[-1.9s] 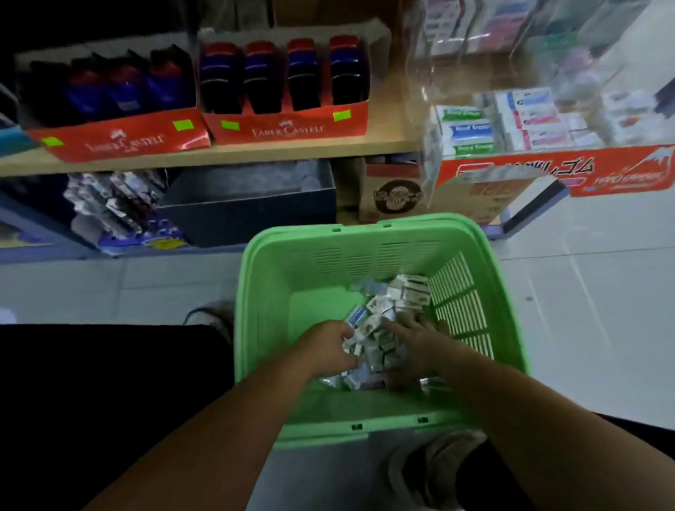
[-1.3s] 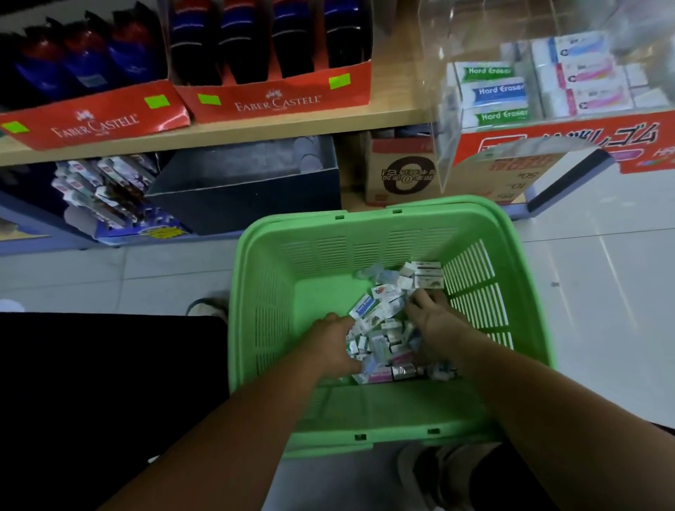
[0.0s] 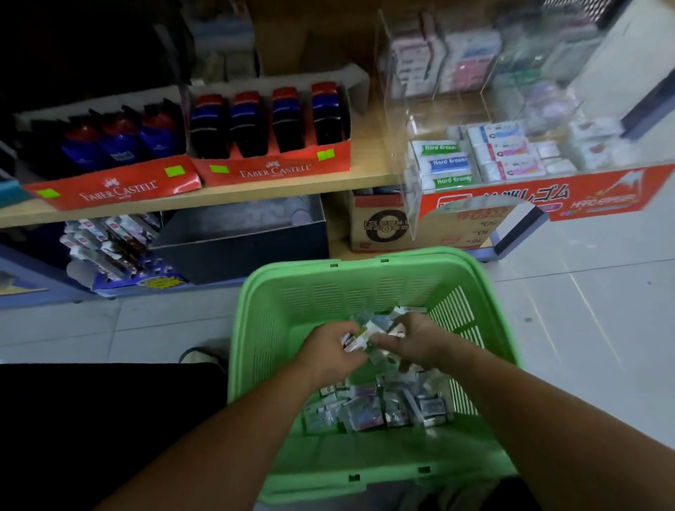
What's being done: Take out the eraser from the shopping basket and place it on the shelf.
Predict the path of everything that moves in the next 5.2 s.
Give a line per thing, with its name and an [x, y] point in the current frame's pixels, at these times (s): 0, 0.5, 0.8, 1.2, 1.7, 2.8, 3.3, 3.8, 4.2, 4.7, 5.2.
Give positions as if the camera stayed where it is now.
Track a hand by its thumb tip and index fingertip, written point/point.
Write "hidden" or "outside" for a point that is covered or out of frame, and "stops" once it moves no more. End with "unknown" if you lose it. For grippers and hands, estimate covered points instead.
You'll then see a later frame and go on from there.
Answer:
handful of small sleeved erasers: [371, 335] [404, 255] [439, 200] [484, 160] [516, 128] outside outside outside outside outside outside
cream patterned eraser: hidden [385, 234] [399, 182] [423, 160] [452, 154] [550, 137] [541, 169] [534, 169] stops
white eraser with brown picture: hidden [364, 261] [379, 205] [412, 185] [399, 102] [549, 80] [562, 128] [593, 102] [612, 123] [637, 105] [631, 114]
blue Hard Eraser: hidden hidden hidden hidden hidden hidden hidden [560, 119] [583, 100] [608, 78] [613, 84]
white eraser with green stripe: hidden hidden [445, 176] [476, 130] [494, 100] outside outside outside outside outside outside
plastic-wrapped white eraser: hidden [473, 306] [507, 271] [523, 217] [554, 185] hidden hidden outside outside hidden hidden
left hand: [366, 352]/[367, 345] [391, 271]/[398, 281] [432, 223]/[419, 233] [448, 215]/[422, 214] [444, 113]/[468, 86] [564, 111]/[566, 105] [562, 154]/[574, 142] [654, 27]/[623, 98] outside/[647, 67] [625, 92]/[628, 91] [620, 96]/[635, 98]
right hand: [371, 338]/[389, 335] [376, 263]/[370, 242] [398, 208]/[397, 190] [433, 162]/[439, 133] [463, 129]/[458, 111] [660, 86]/[674, 81] outside outside/[656, 82] [670, 96]/[669, 79] outside outside

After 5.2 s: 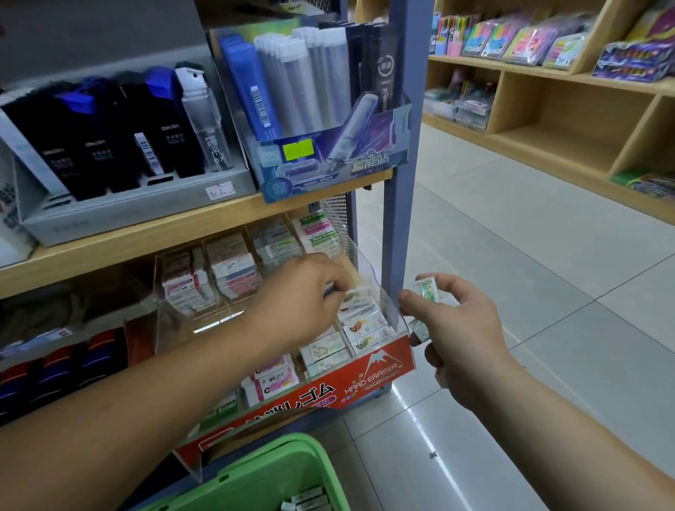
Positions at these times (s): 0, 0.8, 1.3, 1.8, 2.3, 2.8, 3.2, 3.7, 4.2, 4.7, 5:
handful of small sleeved erasers: [428, 306] [425, 295] [357, 324] [376, 311] [324, 324] [273, 338] [243, 353] [220, 366] [297, 321] [358, 301] [387, 293]
white eraser with brown picture: [355, 302] [361, 316] hidden hidden hidden hidden hidden hidden hidden hidden [344, 311]
blue Hard Eraser: [329, 287] [325, 303] [322, 314] [342, 297] [254, 313] [213, 372] stops
white eraser with faint print: hidden hidden [309, 344] [276, 357] [169, 378] [138, 389] [112, 398] [181, 359] [195, 359] [223, 336] [275, 325]
white eraser with green stripe: [426, 290] [419, 281] [342, 309] [367, 286] [310, 307] [260, 320] [228, 336] [203, 349] [286, 301] [355, 274] [386, 267]
plastic-wrapped white eraser: hidden hidden [386, 393] [392, 374] hidden hidden hidden hidden hidden hidden hidden
left hand: [341, 291]/[353, 290] [369, 282]/[376, 292] [324, 278]/[341, 272] [332, 295]/[336, 293] [240, 334]/[247, 311] [192, 370]/[197, 367] [141, 349]/[171, 330] [167, 359]/[181, 330] [177, 352]/[181, 346] [227, 362]/[240, 325] [258, 345]/[259, 328]
right hand: [404, 284]/[416, 276] [397, 283]/[406, 268] [319, 307]/[329, 304] [347, 278]/[350, 285] [288, 310]/[295, 299] [238, 327]/[247, 312] [201, 355]/[213, 330] [161, 368]/[195, 333] [265, 305]/[276, 292] [335, 262]/[344, 269] [386, 255]/[383, 257]

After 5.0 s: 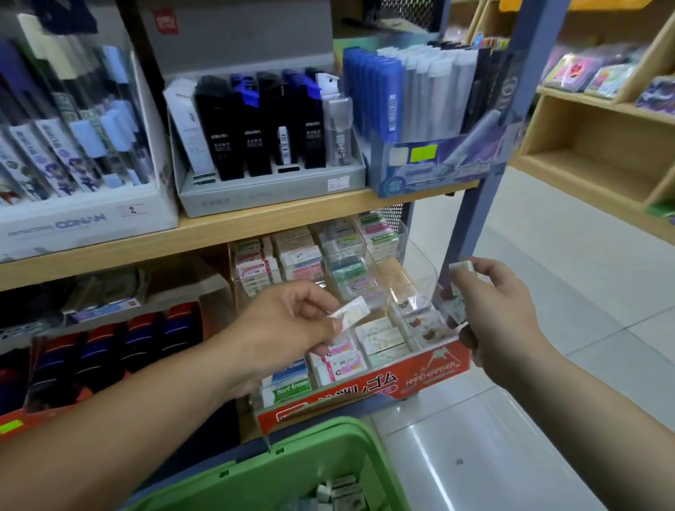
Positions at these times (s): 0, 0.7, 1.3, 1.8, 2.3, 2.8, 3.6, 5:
handful of small sleeved erasers: [460, 293] [488, 313] [466, 326] [424, 332] [400, 318] [386, 307] [374, 310] [438, 295]
white eraser with faint print: [350, 313] hidden hidden [372, 328] stops
white eraser with green stripe: [461, 269] [494, 282] [449, 302] [336, 284] [325, 318] [316, 296] hidden hidden
cream patterned eraser: hidden hidden hidden hidden [381, 302] [370, 295] [343, 295] hidden
white eraser with dark picture: hidden hidden [466, 329] [423, 332] [402, 318] [388, 308] [365, 300] [433, 286]
plastic-wrapped white eraser: hidden hidden hidden hidden [436, 368] [420, 359] [396, 344] hidden
left hand: [340, 329]/[339, 313] [416, 310]/[421, 317] [444, 294]/[449, 293] [341, 291]/[350, 271] [315, 326]/[315, 317] [312, 286]/[310, 284] [331, 288]/[334, 285] [393, 325]/[390, 318]
right hand: [461, 257]/[458, 259] [487, 280]/[479, 281] [456, 282]/[432, 296] [398, 289]/[395, 314] [380, 283]/[372, 299] [370, 276]/[362, 289] [358, 299]/[344, 293] [428, 283]/[432, 289]

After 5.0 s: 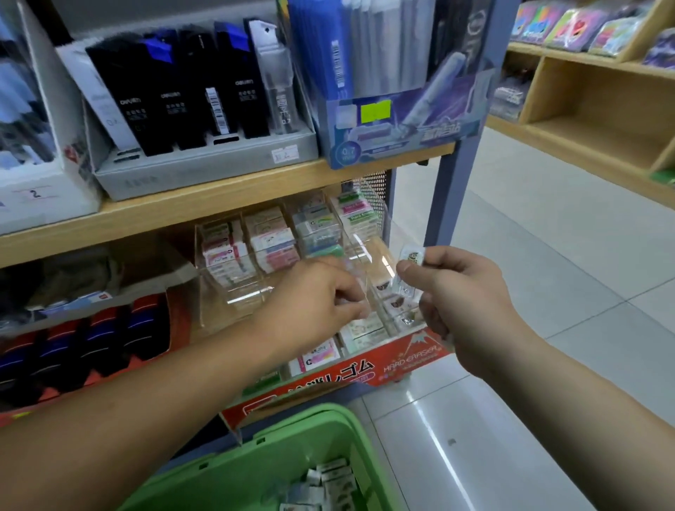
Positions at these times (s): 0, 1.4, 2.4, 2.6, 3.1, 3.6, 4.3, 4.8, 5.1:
white eraser with dark picture: [408, 267] [408, 289] [386, 261] [401, 270] [403, 286] [394, 297] [373, 322] hidden hidden
plastic-wrapped white eraser: hidden [480, 353] [448, 303] [451, 304] [451, 281] [417, 341] [352, 455] hidden hidden
left hand: [369, 309]/[366, 302] [411, 282]/[411, 279] [391, 263]/[389, 246] [405, 275]/[397, 264] [395, 276]/[398, 280] [412, 306]/[415, 300] [339, 489]/[339, 475] outside outside
right hand: [403, 263]/[407, 270] [447, 279]/[443, 267] [453, 277]/[449, 269] [439, 306]/[442, 272] [456, 281]/[462, 261] [445, 279]/[454, 268] [358, 461]/[376, 434] outside outside

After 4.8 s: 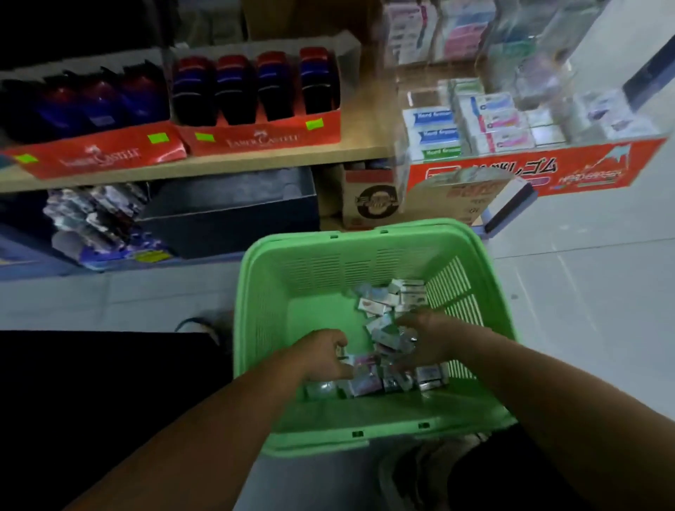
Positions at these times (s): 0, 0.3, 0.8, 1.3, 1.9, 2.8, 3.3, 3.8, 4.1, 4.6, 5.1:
clear-wrapped green eraser: hidden hidden hidden hidden [375, 313] [469, 127] [542, 69] [540, 21] [538, 32] [544, 34] [552, 26]
white eraser with green band: hidden hidden hidden hidden hidden [409, 186] [463, 136] [486, 68] [484, 73] [491, 78] [490, 76]
white eraser with orange picture: hidden [377, 312] [377, 312] [377, 312] [420, 327] [592, 97] outside outside outside outside outside
left hand: [355, 376]/[343, 343] [361, 394]/[346, 333] [368, 414]/[352, 367] [372, 404]/[364, 385] [385, 326]/[370, 318] [476, 154]/[448, 130] [526, 90]/[516, 67] [535, 26]/[520, 8] [529, 40]/[520, 22] [530, 49]/[532, 24] [533, 41]/[527, 26]
right hand: [390, 370]/[393, 319] [385, 384]/[385, 323] [399, 394]/[397, 335] [398, 373]/[398, 353] [402, 312]/[391, 314] [472, 123]/[504, 131] [549, 69]/[585, 88] [668, 1]/[651, 26] [647, 16]/[633, 32] [643, 14]/[625, 33] [643, 15]/[622, 35]

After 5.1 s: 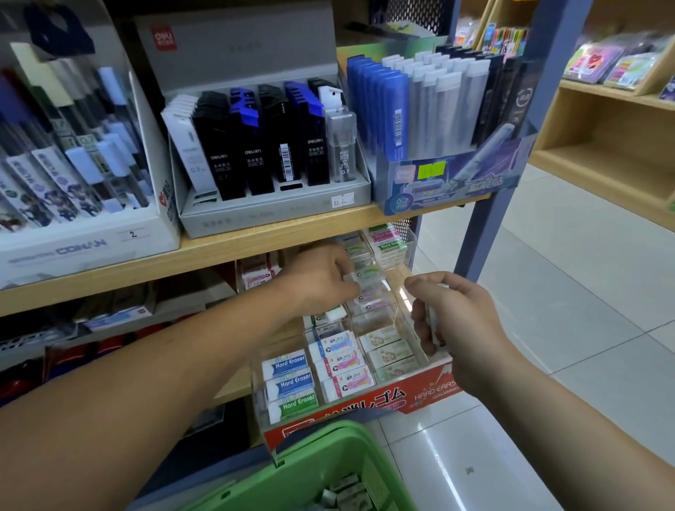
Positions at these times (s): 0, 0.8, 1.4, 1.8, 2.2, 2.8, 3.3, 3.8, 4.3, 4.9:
clear-wrapped green eraser: [366, 274] hidden hidden [355, 282] stops
white eraser with green band: [333, 314] [367, 297] [352, 306] [351, 316] [310, 290] [317, 300] [319, 302] hidden hidden hidden
white eraser with orange picture: [433, 325] [409, 322] [401, 321] [399, 324] [397, 323] [393, 327] [392, 325] [346, 324] [308, 299] [332, 301]
white eraser with small picture: hidden hidden hidden hidden hidden hidden hidden [364, 334] [371, 330] [427, 291]
left hand: [356, 287]/[351, 274] [355, 297]/[354, 275] [336, 321]/[340, 292] [333, 309]/[340, 287] [303, 291]/[303, 286] [311, 292]/[318, 290] [308, 287]/[313, 287] [332, 316]/[335, 303] [302, 282]/[310, 283] [325, 300]/[318, 293]
right hand: [408, 283]/[405, 290] [369, 296]/[367, 308] [360, 313]/[351, 306] [358, 319]/[352, 307] [372, 311]/[359, 297] [367, 317]/[354, 299] [365, 317]/[354, 298] [338, 317]/[335, 303] [358, 301]/[354, 302] [425, 283]/[431, 281]

